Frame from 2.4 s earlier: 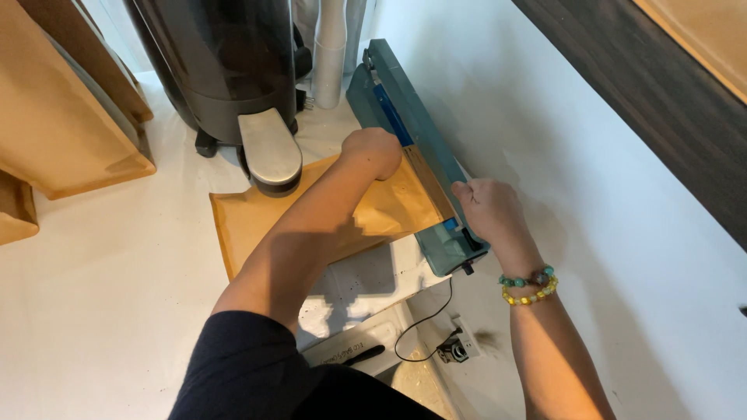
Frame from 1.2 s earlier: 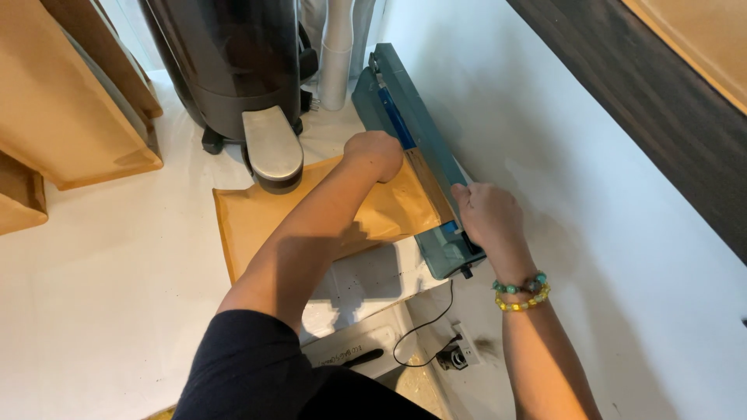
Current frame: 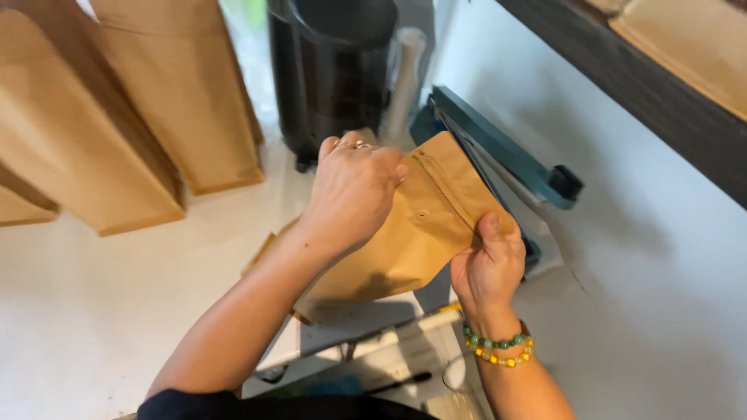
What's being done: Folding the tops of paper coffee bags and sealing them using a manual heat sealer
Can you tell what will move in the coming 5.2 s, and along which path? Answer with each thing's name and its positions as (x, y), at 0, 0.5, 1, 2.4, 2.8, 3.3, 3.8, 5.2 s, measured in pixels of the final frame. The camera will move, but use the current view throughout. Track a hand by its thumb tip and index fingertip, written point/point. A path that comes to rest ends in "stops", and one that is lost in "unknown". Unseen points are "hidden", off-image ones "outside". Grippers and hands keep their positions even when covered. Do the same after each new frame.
brown paper coffee bag: (379, 239) (269, 261) (247, 323) (363, 244) (457, 267) (423, 240) (407, 232) (404, 233)
left hand: (401, 171)/(391, 181) (227, 174)/(233, 172) (251, 264)/(269, 242) (329, 186)/(338, 195) (500, 217)/(512, 224) (467, 195)/(463, 203) (449, 182)/(446, 190) (448, 184)/(448, 194)
right hand: (486, 206)/(484, 200) (322, 139)/(323, 140) (252, 337)/(293, 219) (408, 249)/(401, 260) (522, 299)/(510, 328) (492, 251)/(485, 267) (476, 225)/(467, 231) (570, 217)/(587, 213)

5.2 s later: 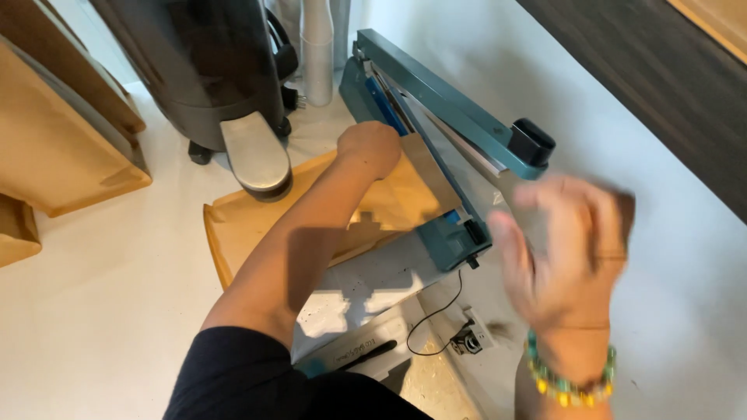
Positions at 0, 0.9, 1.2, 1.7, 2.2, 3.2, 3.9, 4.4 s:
right hand: (498, 216)/(520, 203) (455, 162)/(476, 185) (455, 164)/(474, 188) (449, 173)/(466, 166) (450, 167)/(471, 143) (451, 165)/(470, 145) (448, 170)/(468, 148) (461, 150)/(472, 138)

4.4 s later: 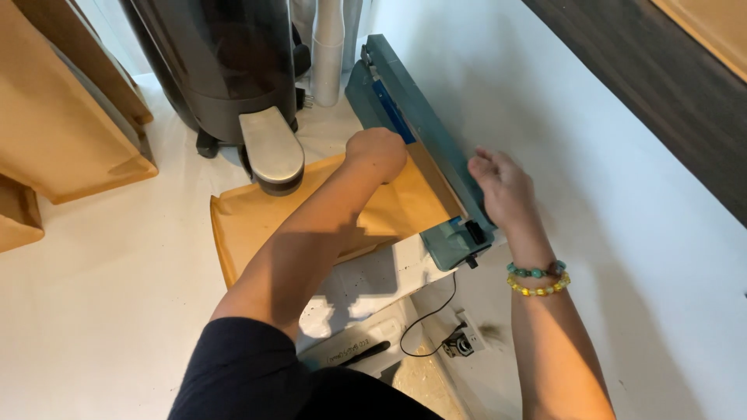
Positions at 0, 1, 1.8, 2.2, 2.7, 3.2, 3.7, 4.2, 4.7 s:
brown paper coffee bag: (336, 216) (296, 278) (123, 349) (95, 326) outside outside outside outside outside
left hand: (389, 156)/(386, 165) (336, 225)/(314, 209) outside outside unknown
right hand: (469, 156)/(479, 146) (431, 240)/(432, 236) (162, 266)/(209, 240) (149, 283)/(175, 251) outside outside outside outside outside

